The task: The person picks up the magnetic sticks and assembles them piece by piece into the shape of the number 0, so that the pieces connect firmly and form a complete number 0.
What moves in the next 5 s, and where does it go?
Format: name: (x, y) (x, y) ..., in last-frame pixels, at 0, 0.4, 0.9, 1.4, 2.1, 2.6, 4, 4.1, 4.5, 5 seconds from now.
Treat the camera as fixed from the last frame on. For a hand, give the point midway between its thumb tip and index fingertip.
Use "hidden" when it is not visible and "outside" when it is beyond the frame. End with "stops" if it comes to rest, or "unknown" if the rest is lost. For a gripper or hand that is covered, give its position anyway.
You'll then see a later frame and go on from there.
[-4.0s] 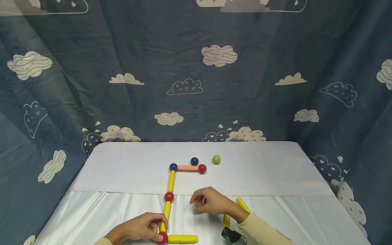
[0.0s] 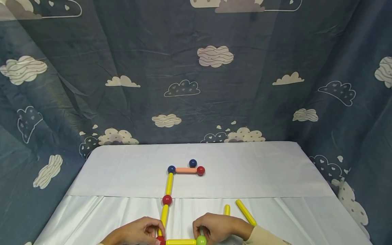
yellow magnetic stick: (227, 210) (227, 210) (228, 222) (228, 221) (216, 215) (203, 216) stops
right hand: (206, 241) (209, 237) (226, 210) (226, 210) (217, 206) (204, 206) (204, 209) (205, 206) (207, 175) (196, 161)

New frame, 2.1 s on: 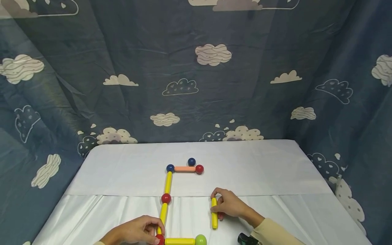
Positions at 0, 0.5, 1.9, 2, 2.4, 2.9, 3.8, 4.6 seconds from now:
yellow magnetic stick: (214, 213) (201, 214) stops
left hand: (168, 236) (168, 235) (168, 235) (168, 235) (168, 235) (169, 233) (197, 231) (209, 238)
right hand: (215, 204) (203, 204) (202, 207) (203, 204) (206, 173) (195, 159) stops

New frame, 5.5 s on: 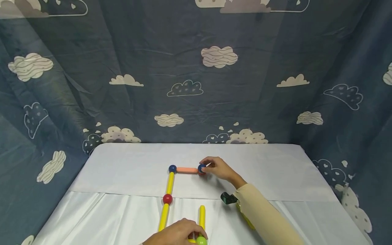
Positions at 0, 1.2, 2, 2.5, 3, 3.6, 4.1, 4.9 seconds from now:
dark blue magnetic ball: (202, 168) (202, 200) stops
yellow magnetic stick: (247, 220) (247, 220) (247, 220) (246, 215) (242, 211) (217, 190) (207, 184) (202, 184)
right hand: (206, 166) (206, 197) (225, 192) (244, 206) (241, 203) (219, 181) (210, 177) (208, 176)

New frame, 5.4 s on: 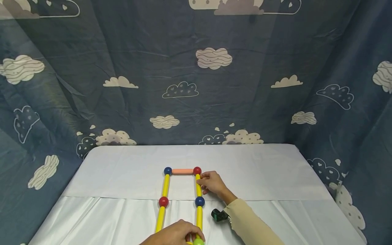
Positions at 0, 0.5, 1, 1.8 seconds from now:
right hand: (203, 178) (200, 193) (199, 198) (198, 198)

